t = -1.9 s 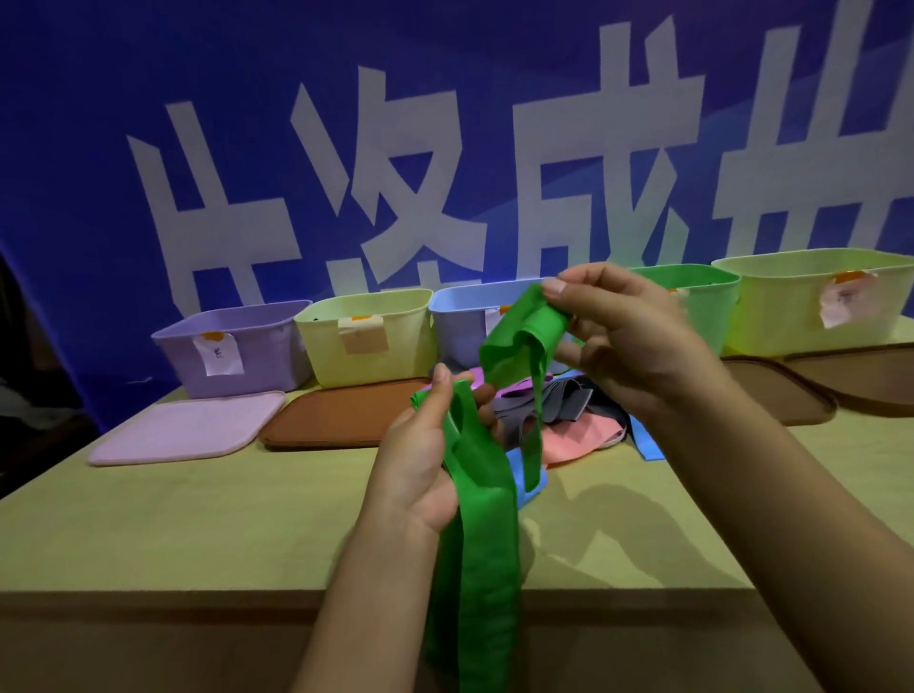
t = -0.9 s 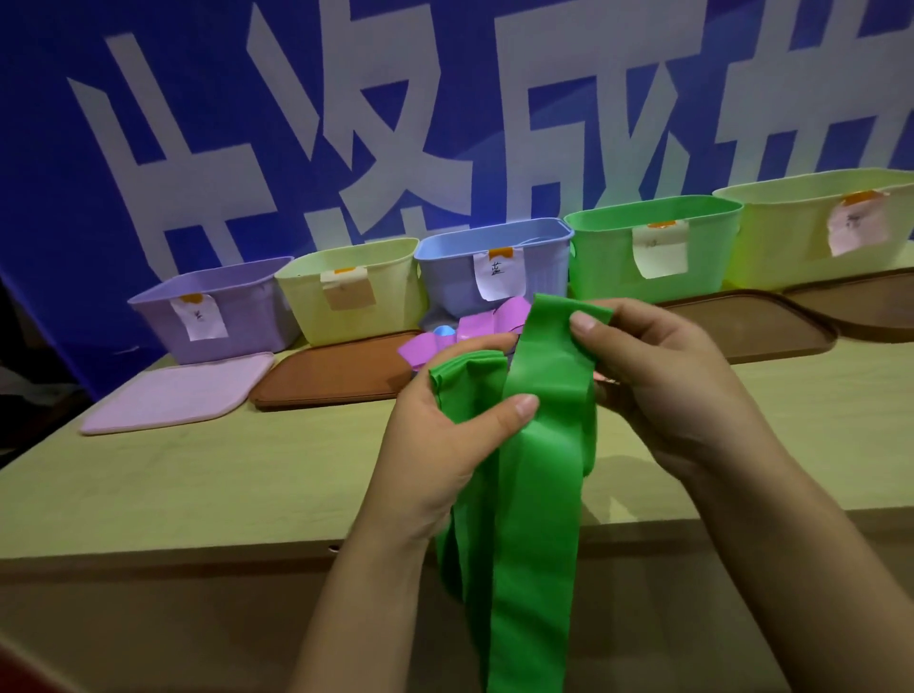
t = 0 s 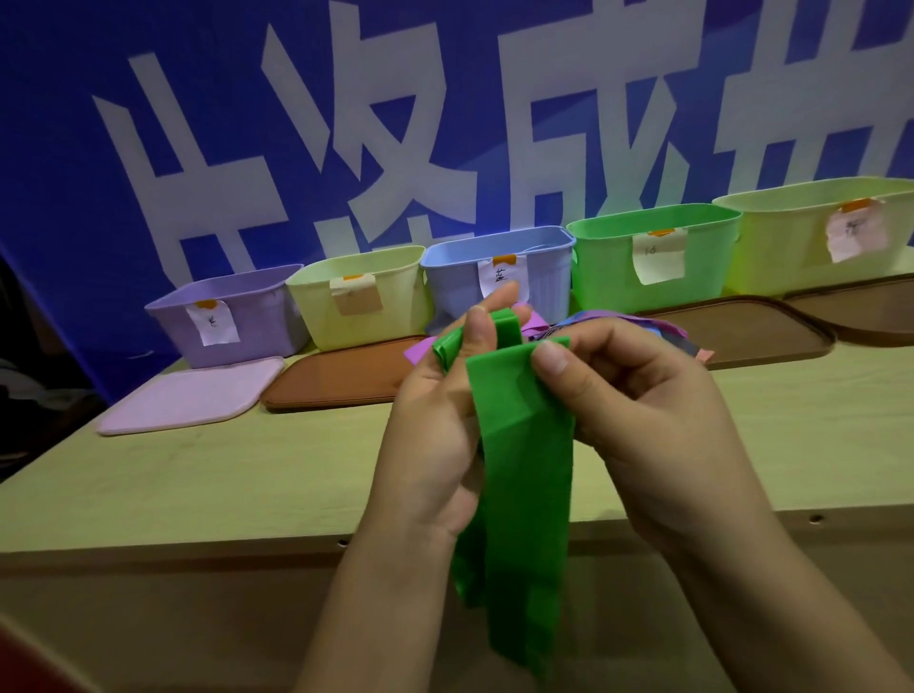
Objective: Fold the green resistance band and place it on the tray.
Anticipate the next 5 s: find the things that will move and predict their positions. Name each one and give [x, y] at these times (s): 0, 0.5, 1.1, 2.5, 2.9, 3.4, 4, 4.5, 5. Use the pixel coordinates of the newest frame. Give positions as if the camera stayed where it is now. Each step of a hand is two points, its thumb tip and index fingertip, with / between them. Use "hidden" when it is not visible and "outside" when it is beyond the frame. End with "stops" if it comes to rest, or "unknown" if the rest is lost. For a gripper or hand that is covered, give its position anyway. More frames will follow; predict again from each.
stack of green resistance bands: [471, 529] [567, 497] [559, 467] [548, 497] [551, 507] [508, 487] [509, 449] [482, 431] [459, 455]
left hand: [487, 316]/[526, 292] [504, 309]/[582, 295] [508, 303]/[593, 297] [525, 382]/[524, 330] [514, 380]/[522, 351] [510, 352]/[498, 272] [505, 295]/[555, 269] [452, 251]/[511, 231] [407, 253]/[448, 245]
right hand: [535, 365]/[534, 367] [543, 359]/[577, 364] [552, 353]/[583, 360] [558, 376]/[573, 370] [521, 387]/[571, 361] [501, 355]/[504, 341] [524, 475]/[519, 427] [494, 500]/[471, 473] [479, 550]/[465, 523]

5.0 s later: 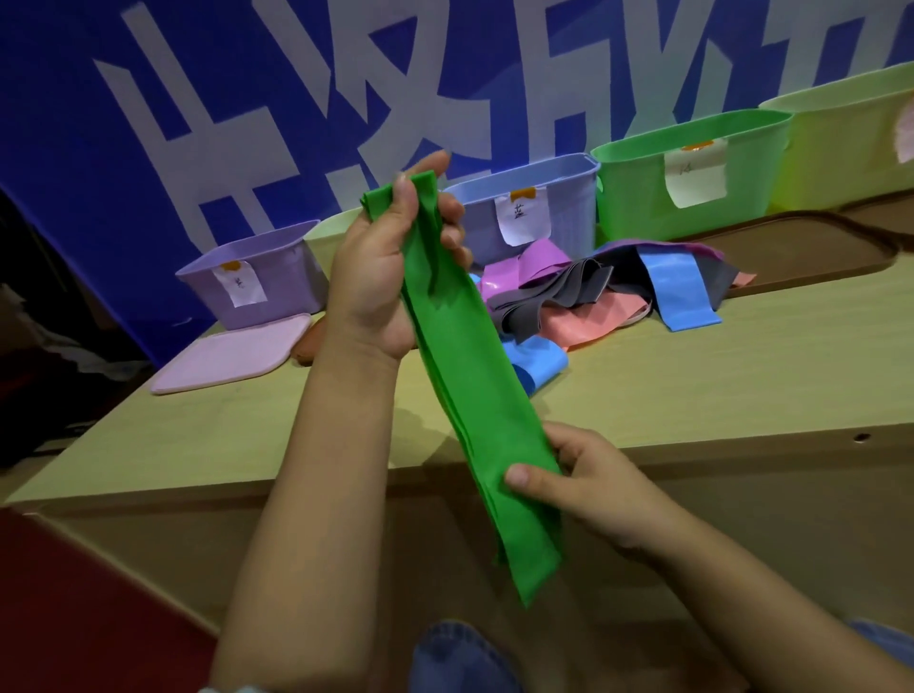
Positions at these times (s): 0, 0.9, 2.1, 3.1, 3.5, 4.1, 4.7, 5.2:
stack of green resistance bands: [478, 386] [448, 398] [438, 375] [432, 359] [461, 372] [500, 368] [500, 353] [666, 310]
left hand: [412, 180]/[454, 168] [364, 205]/[410, 184] [341, 167]/[394, 140] [341, 151]/[398, 125] [421, 154]/[490, 122] [483, 129]/[578, 99] [442, 119]/[503, 96] [578, 77]/[637, 79]
right hand: [503, 475]/[489, 451] [528, 482]/[495, 482] [516, 485]/[510, 470] [502, 484]/[514, 433] [486, 528]/[484, 465] [494, 431]/[478, 383] [508, 447]/[512, 452] [678, 355]/[685, 361]

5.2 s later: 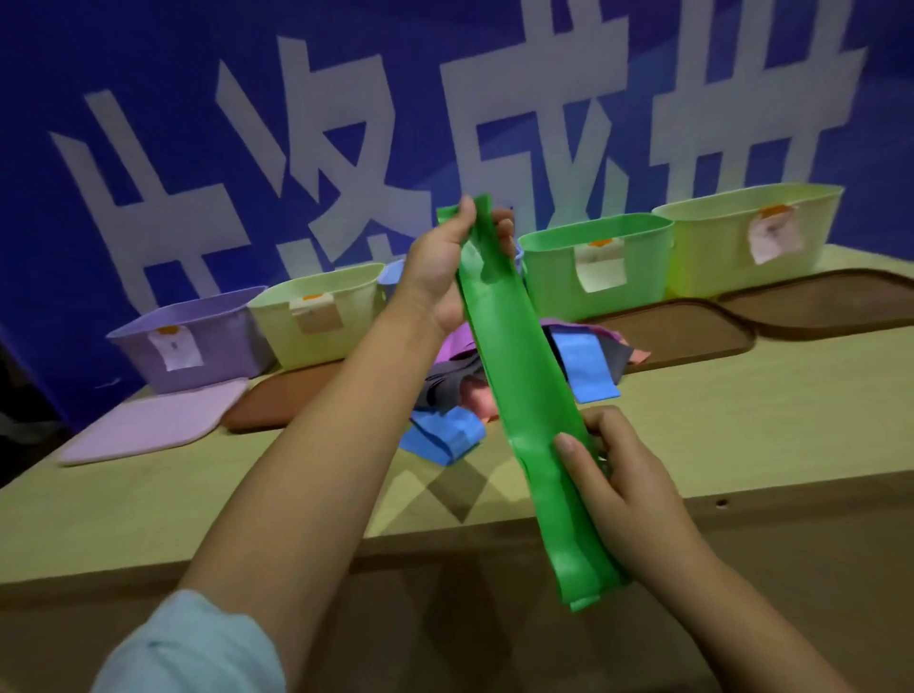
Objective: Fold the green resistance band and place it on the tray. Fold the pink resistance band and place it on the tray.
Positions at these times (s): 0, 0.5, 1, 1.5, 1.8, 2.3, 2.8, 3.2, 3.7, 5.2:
stack of green resistance bands: [531, 400] [682, 364] [691, 382] [693, 397] [708, 380] [697, 386] stops
pink resistance band: hidden hidden [615, 347] [615, 347] [615, 347] [615, 347] [600, 307] [536, 263] [485, 265] [393, 462]
left hand: [474, 202]/[510, 213] [641, 235]/[630, 230] [658, 292]/[647, 284] [654, 315]/[634, 306] [653, 275]/[645, 279] [599, 343]/[610, 343] [579, 325]/[590, 328] [536, 263]/[529, 248] [364, 225]/[375, 231] [348, 303]/[364, 304]
right hand: [554, 435]/[561, 440] [709, 391]/[715, 387] [703, 383]/[707, 372] [701, 387]/[711, 340] [699, 360]/[700, 330] [618, 354]/[622, 352] [609, 304]/[616, 303] [549, 202]/[547, 213] [451, 132]/[465, 161] [402, 556]/[411, 579]

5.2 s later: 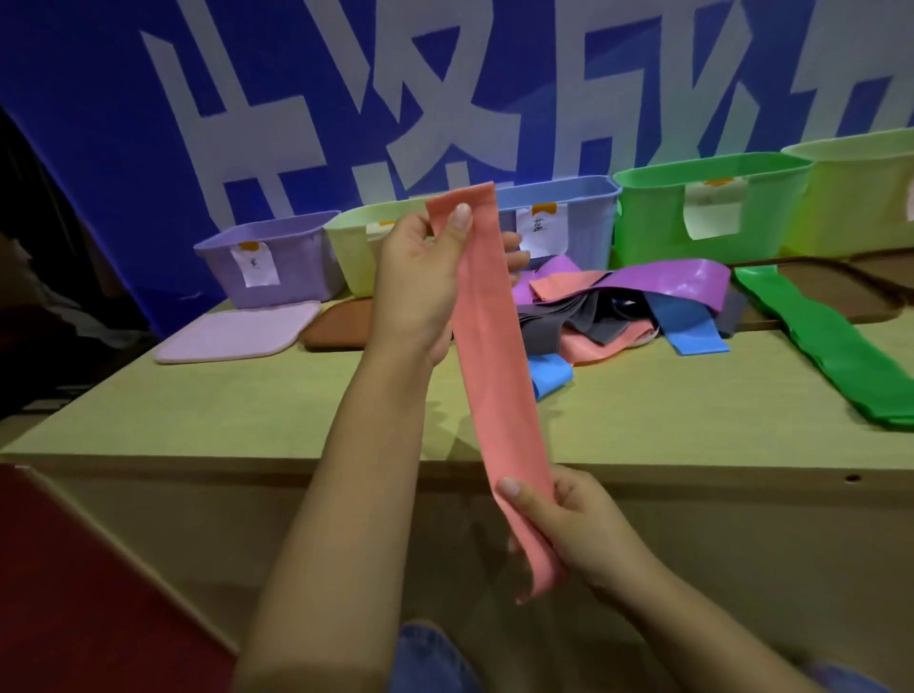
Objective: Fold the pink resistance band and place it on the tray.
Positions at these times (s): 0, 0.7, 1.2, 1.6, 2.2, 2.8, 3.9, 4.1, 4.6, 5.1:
pink resistance band: [497, 386] [490, 395] [509, 397] [508, 400] [514, 397] [502, 362] [487, 380] [499, 372] [527, 358] [556, 358]
pink resistance band: [564, 286] [564, 286] [564, 286] [549, 291] [581, 191] [640, 67] [544, 367] [544, 356] [561, 350] [559, 350]
left hand: [466, 210]/[477, 215] [458, 250]/[471, 244] [481, 299]/[479, 271] [481, 304]/[484, 279] [490, 291]/[494, 267] [477, 264]/[485, 243] [499, 244]/[499, 231] [509, 247]/[520, 235] [515, 249]/[550, 244] [551, 255]/[565, 224]
right hand: [496, 479]/[503, 503] [520, 497]/[526, 496] [550, 268]/[542, 253] [555, 295]/[551, 281] [576, 132]/[581, 135] outside [559, 241]/[559, 238] [569, 249]/[573, 238] [597, 243]/[634, 219] [577, 246]/[612, 222]

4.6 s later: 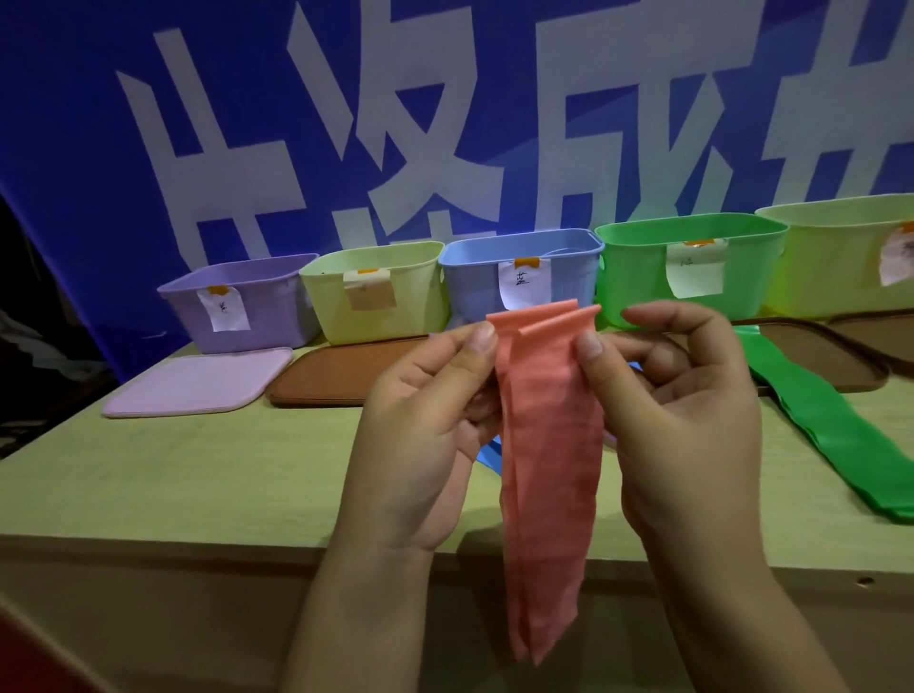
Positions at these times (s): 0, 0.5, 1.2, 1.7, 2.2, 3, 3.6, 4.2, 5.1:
pink resistance band: [511, 472] [545, 477] [534, 491] [542, 537] [523, 477] [535, 459] [481, 458] [470, 506] [466, 497]
pink resistance band: [551, 472] [550, 479] [541, 498] [550, 549] [534, 491] [546, 486] [484, 476] [471, 520] [466, 507]
left hand: [497, 341]/[537, 334] [538, 355]/[553, 321] [524, 353]/[527, 309] unknown
right hand: [590, 343]/[629, 314] [566, 342]/[606, 319] [561, 337]/[586, 315] [543, 358]/[554, 390] [499, 462]/[510, 475] [523, 496]/[469, 473] [473, 581]/[450, 583] [474, 657]/[455, 662] [468, 648]/[471, 643]

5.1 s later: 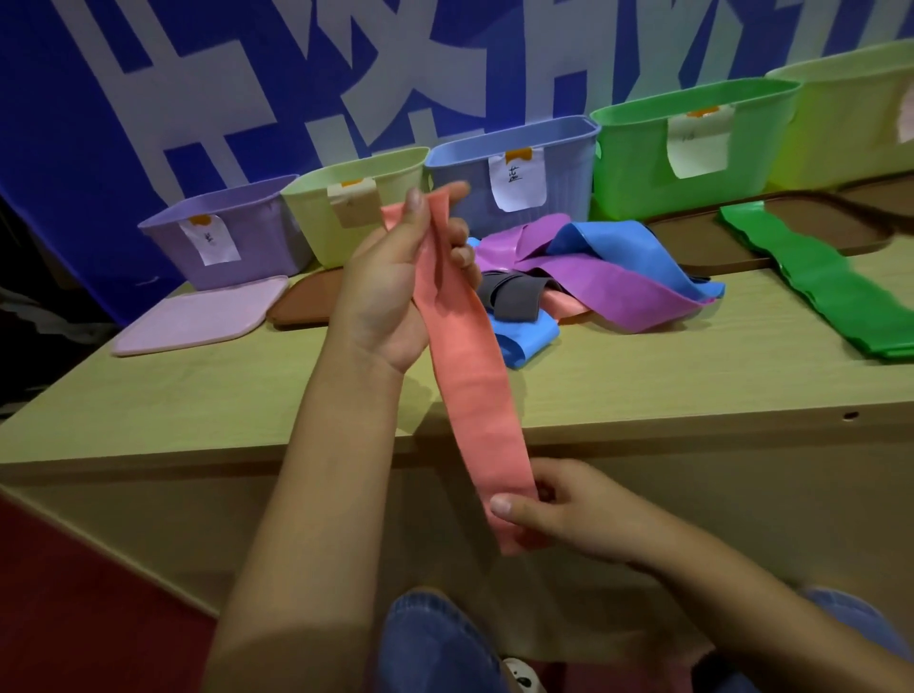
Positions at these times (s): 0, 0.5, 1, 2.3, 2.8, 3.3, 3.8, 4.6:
pink resistance band: [471, 374] [477, 385] [479, 370] [505, 380] [502, 409] [465, 429] [468, 404] [512, 374]
pink resistance band: [471, 374] [477, 385] [479, 370] [505, 380] [502, 409] [465, 429] [468, 404] [512, 374]
pink resistance band: [563, 303] [560, 304] [549, 263] [540, 228] [515, 265] [546, 332] [573, 314] [602, 342]
left hand: [424, 195]/[473, 194] [437, 229]/[480, 229] [446, 224]/[487, 224] [453, 206]/[521, 229] [490, 223]/[489, 212] [547, 300]/[541, 283] [505, 250]/[517, 264] [475, 210]/[533, 199]
right hand: [484, 504]/[487, 504] [561, 301]/[562, 289] [562, 241]/[562, 241] [524, 124]/[530, 142] [557, 295]/[548, 276] [520, 268]/[536, 266] [579, 230]/[589, 232] [583, 284]/[594, 225]

